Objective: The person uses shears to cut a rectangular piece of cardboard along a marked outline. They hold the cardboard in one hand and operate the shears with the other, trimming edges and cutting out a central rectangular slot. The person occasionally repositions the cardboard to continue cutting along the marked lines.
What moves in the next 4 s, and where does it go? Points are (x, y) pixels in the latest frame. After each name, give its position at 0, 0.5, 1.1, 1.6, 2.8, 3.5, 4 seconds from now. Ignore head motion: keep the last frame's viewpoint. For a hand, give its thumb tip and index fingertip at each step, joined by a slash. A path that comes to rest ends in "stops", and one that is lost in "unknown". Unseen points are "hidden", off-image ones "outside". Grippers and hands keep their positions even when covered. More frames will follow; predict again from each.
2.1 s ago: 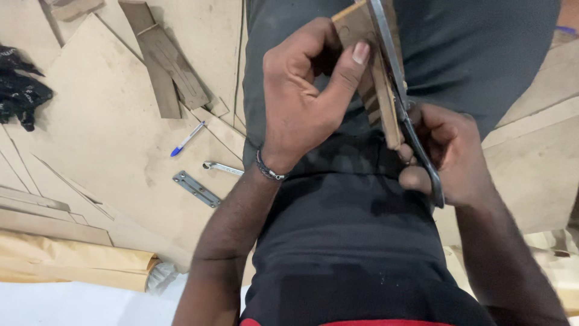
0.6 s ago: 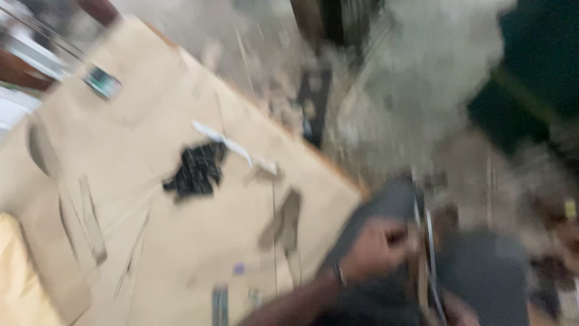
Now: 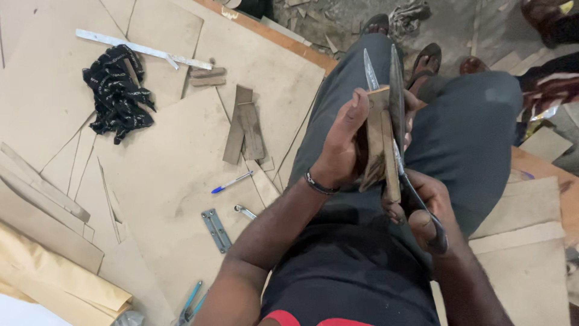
large metal shears with black handles: (400, 163) (399, 175) (401, 181) (419, 168) (425, 165) (434, 177) (437, 181)
marked rectangular cardboard piece: (380, 140) (382, 153) (376, 168) (409, 137) (411, 131) (407, 138) (406, 136)
left hand: (354, 93)/(409, 107) (366, 113)/(415, 126) (370, 122)/(410, 132) (406, 138)/(392, 156) (414, 131)/(406, 140) (407, 139)/(388, 141) (407, 142)/(395, 141)
right hand: (425, 217)/(387, 196) (440, 234)/(379, 199) (440, 209)/(399, 227) (449, 239)/(403, 212) (443, 229)/(418, 209) (465, 242)/(441, 222) (451, 233)/(439, 216)

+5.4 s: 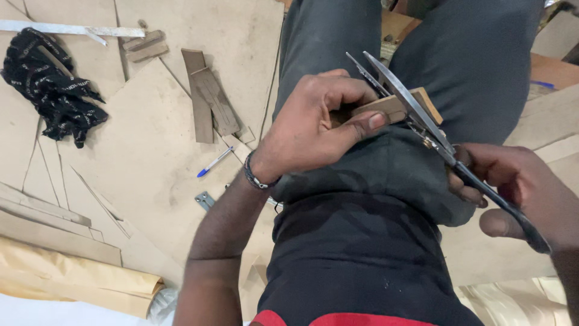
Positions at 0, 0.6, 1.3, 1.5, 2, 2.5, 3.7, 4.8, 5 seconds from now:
large metal shears with black handles: (436, 142) (427, 142) (427, 118) (408, 125) (404, 131) (406, 132) (414, 133) (436, 131) (445, 128)
marked rectangular cardboard piece: (391, 109) (380, 105) (373, 59) (363, 65) (354, 71) (343, 74) (364, 49) (357, 70) (365, 72)
left hand: (385, 122)/(373, 113) (376, 114)/(367, 111) (347, 70)/(331, 79) (382, 94)/(376, 103) (376, 94)/(373, 105) (367, 94)/(364, 105) (377, 80)/(369, 73) (375, 89)/(354, 115) (377, 94)/(358, 118)
right hand: (476, 224)/(470, 186) (489, 219)/(443, 188) (474, 190)/(427, 177) (444, 199)/(399, 178) (417, 208)/(396, 180) (423, 215)/(410, 181) (446, 215)/(415, 170) (460, 226)/(477, 185) (465, 228)/(485, 176)

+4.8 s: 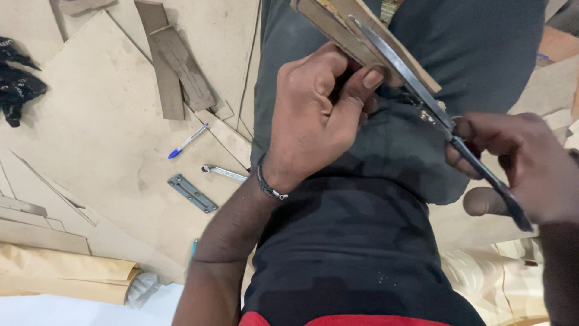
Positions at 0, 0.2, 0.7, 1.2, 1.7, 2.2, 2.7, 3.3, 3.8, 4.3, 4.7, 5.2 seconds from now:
large metal shears with black handles: (434, 110) (443, 107) (443, 105) (437, 101) (395, 101) (387, 90) (387, 89) (383, 88) (377, 90) (374, 91) (370, 91) (368, 90)
marked rectangular cardboard piece: (364, 38) (372, 41) (377, 40) (356, 33) (324, 41) (320, 43) (318, 48) (317, 48) (315, 50) (318, 56) (316, 59) (316, 62)
left hand: (386, 64)/(356, 94) (385, 70)/(359, 99) (384, 66)/(377, 93) (383, 68)/(378, 92) (348, 71)/(352, 85) (342, 68)/(349, 83) (339, 66)/(343, 83) (341, 72)/(347, 84) (324, 61)/(327, 77) (324, 71)/(327, 84) (320, 73)/(325, 87) (323, 77)/(328, 89)
right hand: (455, 213)/(471, 168) (458, 214)/(479, 159) (460, 202)/(477, 157) (468, 199)/(481, 150) (426, 165)/(428, 145) (422, 155)/(426, 135) (418, 152)/(422, 129) (418, 147)/(427, 127) (413, 148)/(419, 127) (411, 156)/(421, 127) (405, 151)/(419, 128) (399, 153)/(414, 128)

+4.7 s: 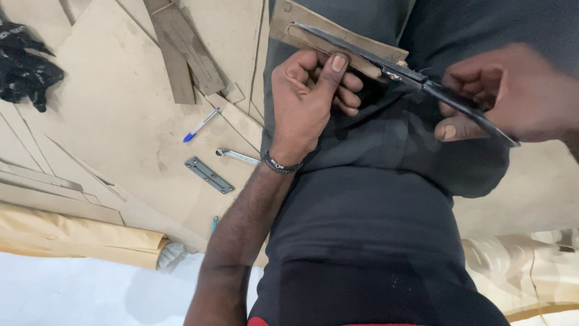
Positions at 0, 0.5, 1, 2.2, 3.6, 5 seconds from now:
large metal shears with black handles: (398, 71) (395, 70) (389, 73) (384, 72) (392, 72) (508, 47)
marked rectangular cardboard piece: (335, 40) (335, 43) (334, 42) (332, 49) (336, 55) (376, 31)
left hand: (339, 57)/(345, 71) (342, 61)/(349, 74) (338, 63)/(345, 73) (339, 72)/(343, 78) (311, 88)/(314, 100) outside
right hand: (434, 141)/(453, 114) (427, 143)/(447, 114) (427, 141)/(442, 117) (431, 145)/(449, 115) (442, 137)/(450, 114) (450, 103)/(483, 70)

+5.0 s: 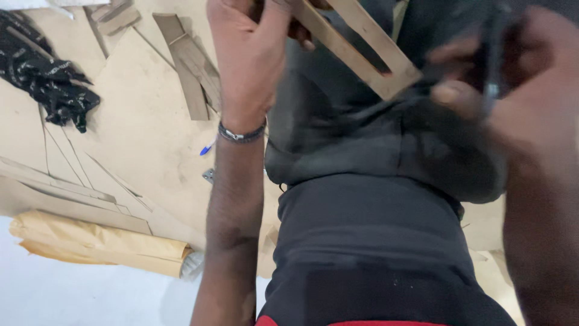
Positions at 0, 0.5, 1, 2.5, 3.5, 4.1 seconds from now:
large metal shears with black handles: (493, 45) (434, 19) (437, 59) (439, 85) (435, 100) (427, 101)
marked rectangular cardboard piece: (355, 41) (361, 32) (371, 8) (380, 36) (376, 63) (376, 74)
left hand: outside (350, 9)/outside (380, 8)/outside (393, 51)/(388, 52) (401, 61)/(393, 65) (397, 73)/(386, 89)
right hand: (442, 102)/(472, 68) (384, 96)/(409, 88) (435, 166)/(446, 124) (447, 195)/(447, 135) (429, 215)/(434, 143) (416, 210)/(424, 141)

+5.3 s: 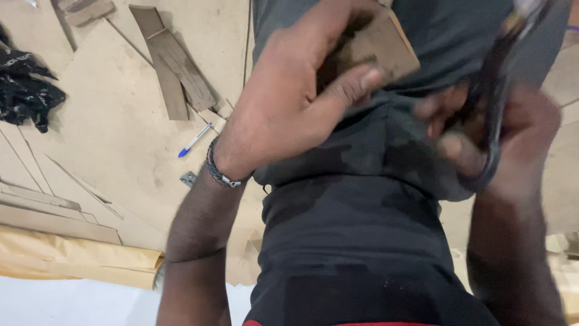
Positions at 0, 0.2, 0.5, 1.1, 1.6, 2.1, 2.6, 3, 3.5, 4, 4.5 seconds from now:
large metal shears with black handles: (516, 27) (496, 37) (505, 41) (506, 38) (407, 103) (411, 105) (417, 108) (415, 108) (405, 118) (402, 117) (392, 119)
marked rectangular cardboard piece: (371, 53) (383, 82) (357, 32) (343, 8) (293, 1) (301, 15) (305, 20) (312, 19) (305, 30) (309, 35) (317, 64)
left hand: (380, 68)/(376, 20) (388, 101)/(389, 38) (334, 84)/(293, 60) (382, 58)/(375, 65) (366, 36)/(363, 50) (375, 56)/(370, 65) (384, 61)/(380, 74) (382, 61)/(384, 74) (384, 78)/(381, 68) (377, 87)/(380, 75) (367, 85)/(377, 59)
right hand: (431, 146)/(444, 102) (423, 112)/(444, 83) (433, 77)/(451, 73) (428, 107)/(441, 99) (418, 208)/(409, 156) (414, 215)/(399, 150) (416, 209)/(407, 159) (408, 202)/(409, 162) (397, 202)/(401, 169) (396, 208)/(397, 164) (409, 216)/(390, 170)

